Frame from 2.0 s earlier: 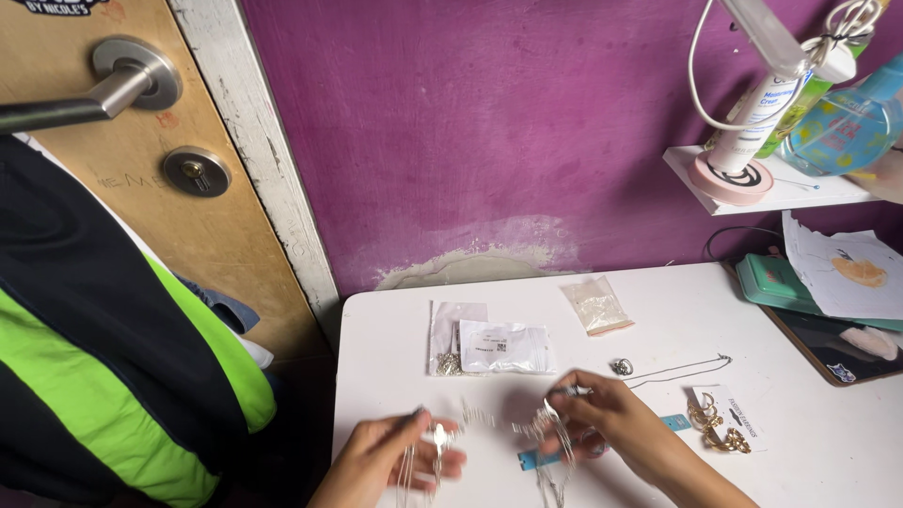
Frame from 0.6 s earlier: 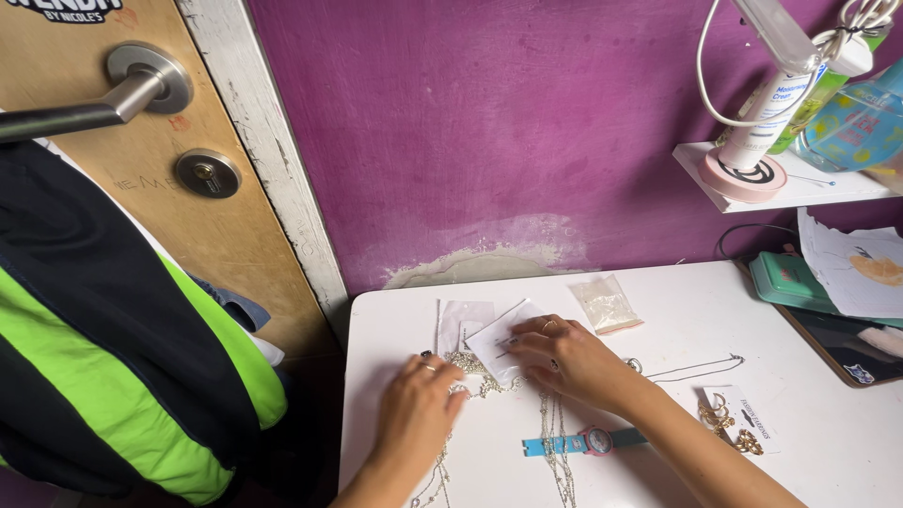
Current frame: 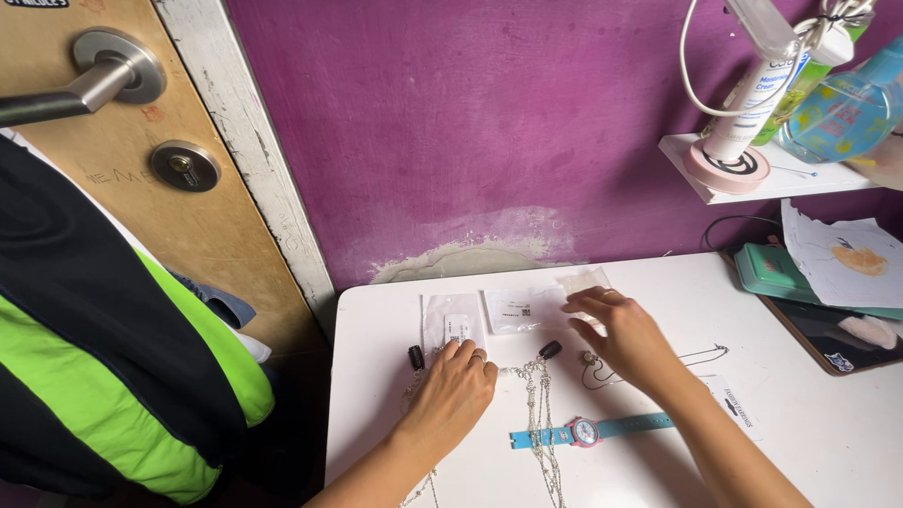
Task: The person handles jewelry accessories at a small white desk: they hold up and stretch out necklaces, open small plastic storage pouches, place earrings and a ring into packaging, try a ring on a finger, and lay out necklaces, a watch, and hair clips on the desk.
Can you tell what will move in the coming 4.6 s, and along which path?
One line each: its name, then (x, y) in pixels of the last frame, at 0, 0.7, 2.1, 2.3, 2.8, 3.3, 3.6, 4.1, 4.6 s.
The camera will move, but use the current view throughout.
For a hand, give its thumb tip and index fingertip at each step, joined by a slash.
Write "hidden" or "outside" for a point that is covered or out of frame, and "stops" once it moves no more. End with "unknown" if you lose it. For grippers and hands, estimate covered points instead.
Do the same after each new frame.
blue and pink wristwatch: (583, 432) (584, 437) (638, 475) stops
thin dark chain necklace: (691, 358) (691, 358) (714, 385) (721, 383) (860, 382) (780, 432) (762, 423) (697, 382) (697, 382)
silver statement ring: (622, 365) (622, 365) (622, 365) (622, 365) (622, 365) (622, 365) (622, 365) (631, 378) (642, 391)
left hand: (471, 382)/(474, 376) (521, 396)/(512, 354) (577, 366)/(590, 365) (592, 369)/(591, 368) (660, 368)/(662, 367) outside outside (635, 395)/(632, 381) (632, 397)/(651, 385)
right hand: (572, 326)/(567, 310) (640, 453)/(620, 411) (736, 367)/(727, 350) (736, 368)/(743, 365) (831, 351)/(829, 351) (669, 313)/(668, 314) (644, 316)/(644, 317) (707, 344)/(721, 332) (732, 429)/(706, 387)

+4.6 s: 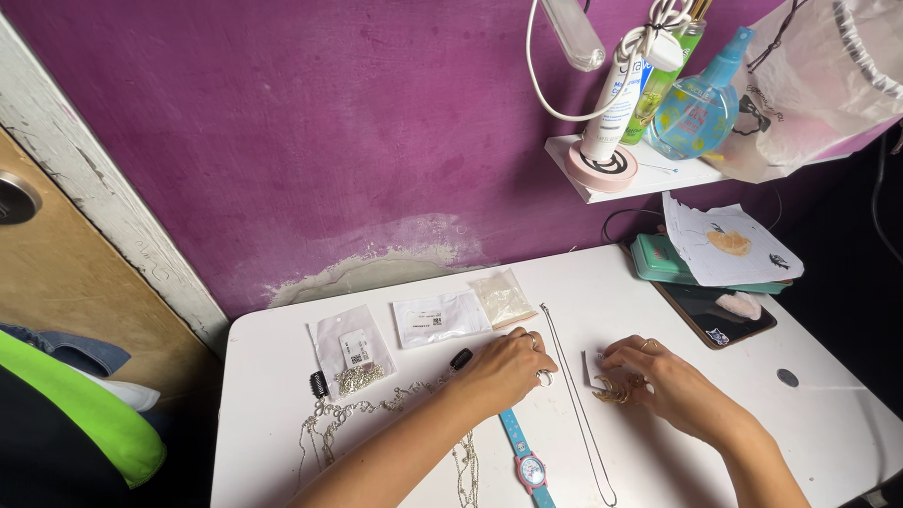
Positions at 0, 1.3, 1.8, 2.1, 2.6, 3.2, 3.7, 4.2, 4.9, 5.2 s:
clear-front jewelry pouch with white back: (351, 349) (390, 315) (412, 322) (430, 320) (425, 313) (434, 283) (385, 289) (372, 289) (371, 297) (363, 295)
layered silver necklace with pendant: (358, 377) hidden (389, 357) hidden hidden hidden hidden (405, 324) (410, 305) (408, 295)
left hand: (537, 381)/(552, 367) (378, 312)/(374, 289) (407, 298)/(408, 299) (425, 319)/(397, 276) (415, 304)/(424, 320) (413, 303)/(413, 280) (401, 298)/(419, 299) (378, 293)/(397, 289) (373, 302)/(398, 291) (360, 299)/(382, 289)
right hand: (622, 398)/(599, 362) (398, 304)/(403, 300) (444, 302)/(438, 292) (449, 301)/(448, 281) (447, 279)/(448, 246) (454, 270)/(466, 271) (432, 304)/(440, 284) (432, 330)/(430, 322) (410, 325)/(411, 297) (427, 286)/(432, 282)

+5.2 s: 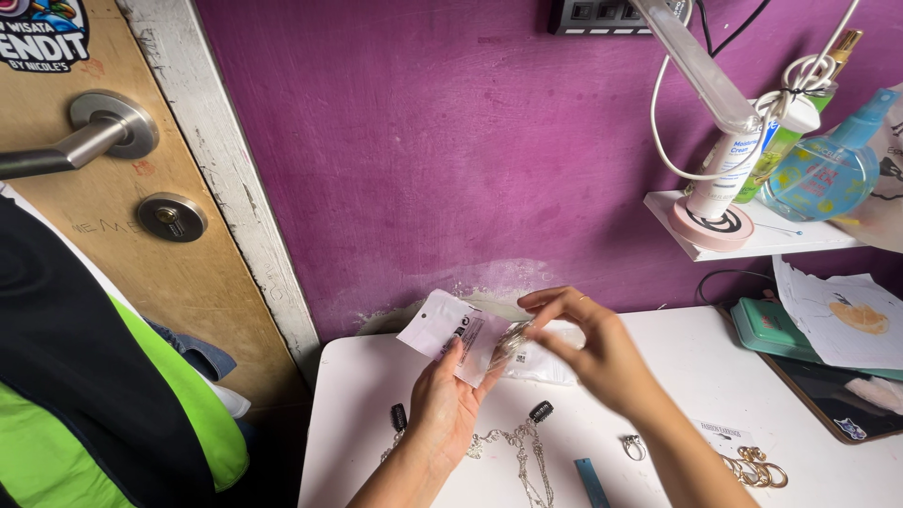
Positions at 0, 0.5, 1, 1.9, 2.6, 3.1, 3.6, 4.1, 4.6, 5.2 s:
white labeled pouch: (543, 361) (543, 361) (543, 361) (584, 335) hidden hidden hidden hidden hidden hidden
clear-front jewelry pouch with white back: (454, 336) (432, 342) (501, 344) (539, 337) hidden hidden hidden hidden hidden hidden
layered silver necklace with pendant: (511, 343) (597, 306) (612, 306) (628, 314) (658, 307) (622, 319) (556, 329) (570, 317) (552, 289) (614, 355)
left hand: (454, 340)/(473, 333) (449, 347)/(458, 347) (536, 347)/(556, 368) (555, 356)/(555, 356) (676, 329)/(676, 303) (597, 284)/(624, 300) (542, 328)/(537, 338) (537, 291)/(545, 300) (493, 255)/(500, 266) (599, 341)/(579, 316)
right hand: (528, 337)/(532, 333) (626, 275)/(624, 283) (638, 269)/(635, 279) (653, 272)/(653, 284) (690, 260)/(686, 269) (648, 271)/(644, 277) (592, 299)/(590, 308) (624, 296)/(612, 306) (666, 272)/(654, 269) (662, 298)/(642, 281)

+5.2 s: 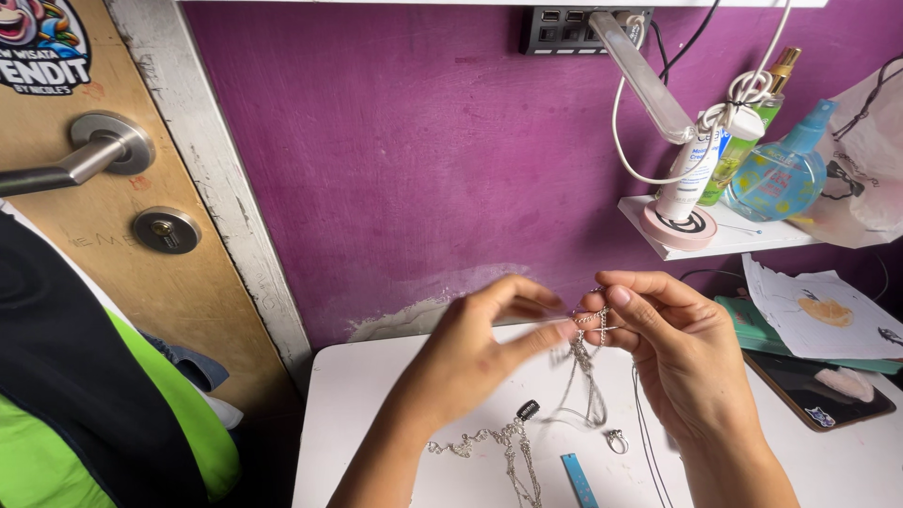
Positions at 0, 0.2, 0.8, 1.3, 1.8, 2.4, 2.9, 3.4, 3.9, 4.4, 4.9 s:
layered silver necklace with pendant: (584, 346) (578, 340) (570, 327) (560, 333) (555, 328) (549, 321) (530, 310) (580, 343) (572, 312) (569, 298) (508, 375)
left hand: (567, 332)/(550, 310) (585, 349)/(574, 329) (576, 331)/(575, 315) (563, 348)/(549, 336) (551, 307)/(547, 315) (533, 273)/(549, 291) (497, 249)/(516, 266) (524, 329)/(517, 345) (561, 367)/(549, 369) (540, 308)/(541, 326) (509, 284)/(506, 305)
right hand: (624, 291)/(607, 277) (631, 295)/(613, 277) (603, 324)/(586, 326) (570, 333)/(567, 337) (577, 335)/(568, 337) (581, 325)/(568, 343) (567, 360)/(559, 372) (597, 345)/(567, 306) (590, 341)/(569, 262) (593, 321)/(580, 267) (600, 339)/(593, 333)

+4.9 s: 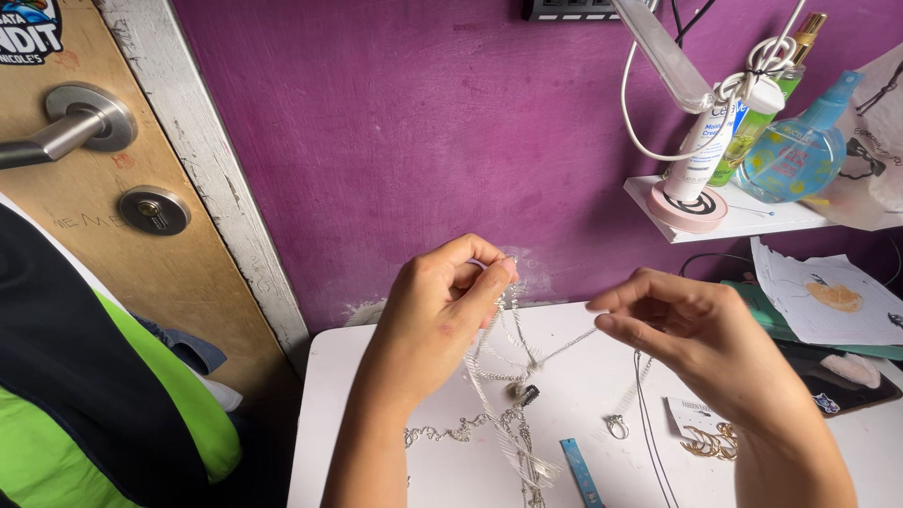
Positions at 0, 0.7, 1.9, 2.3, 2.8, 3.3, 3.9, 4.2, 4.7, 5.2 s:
layered silver necklace with pendant: (511, 360) (525, 292) (542, 304) (543, 349) (551, 357) (518, 334) (522, 336) (513, 353) (505, 356) (491, 374)
left hand: (513, 264)/(509, 287) (444, 254)/(438, 267) (372, 226)/(375, 166) (528, 244)/(548, 212) (436, 249)/(436, 238) (393, 248)/(395, 255) (385, 284)/(391, 290) (380, 302)/(382, 312) (386, 302)/(392, 311) (393, 330)/(396, 338)
right hand: (608, 322)/(600, 317) (704, 275)/(677, 284) (776, 246)/(723, 224) (624, 338)/(607, 331) (677, 216)/(633, 250) (687, 234)/(662, 254) (652, 256)/(629, 274) (619, 273)/(599, 290) (606, 271)/(588, 286) (580, 302)/(565, 319)

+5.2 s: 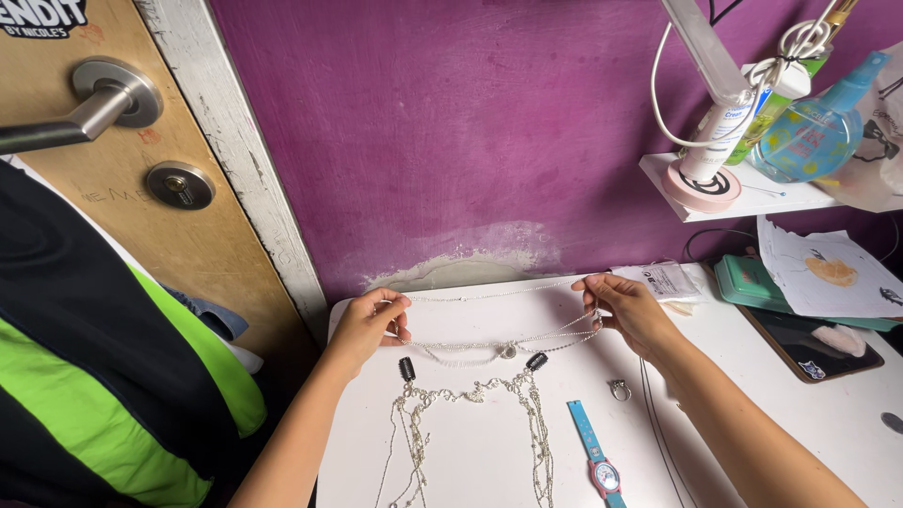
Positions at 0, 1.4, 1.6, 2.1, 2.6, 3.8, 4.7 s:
silver statement ring: (619, 389) (619, 389) (619, 389) (619, 389) (619, 389) (545, 364) (592, 369)
layered silver necklace with pendant: (504, 346) (500, 349) (494, 346) (505, 351) (521, 341) (476, 319) (476, 319)
left hand: (405, 302)/(408, 309) (471, 344)/(472, 340) (484, 351)/(486, 340) (487, 351)/(493, 345) (510, 387)/(508, 387) (538, 368)/(539, 354) (596, 379)/(596, 370)
right hand: (592, 276)/(576, 292) (518, 351)/(519, 347) (503, 363)/(510, 352) (529, 340)/(525, 331) (534, 297)/(538, 291) (524, 395)/(513, 379) (606, 455)/(567, 442)

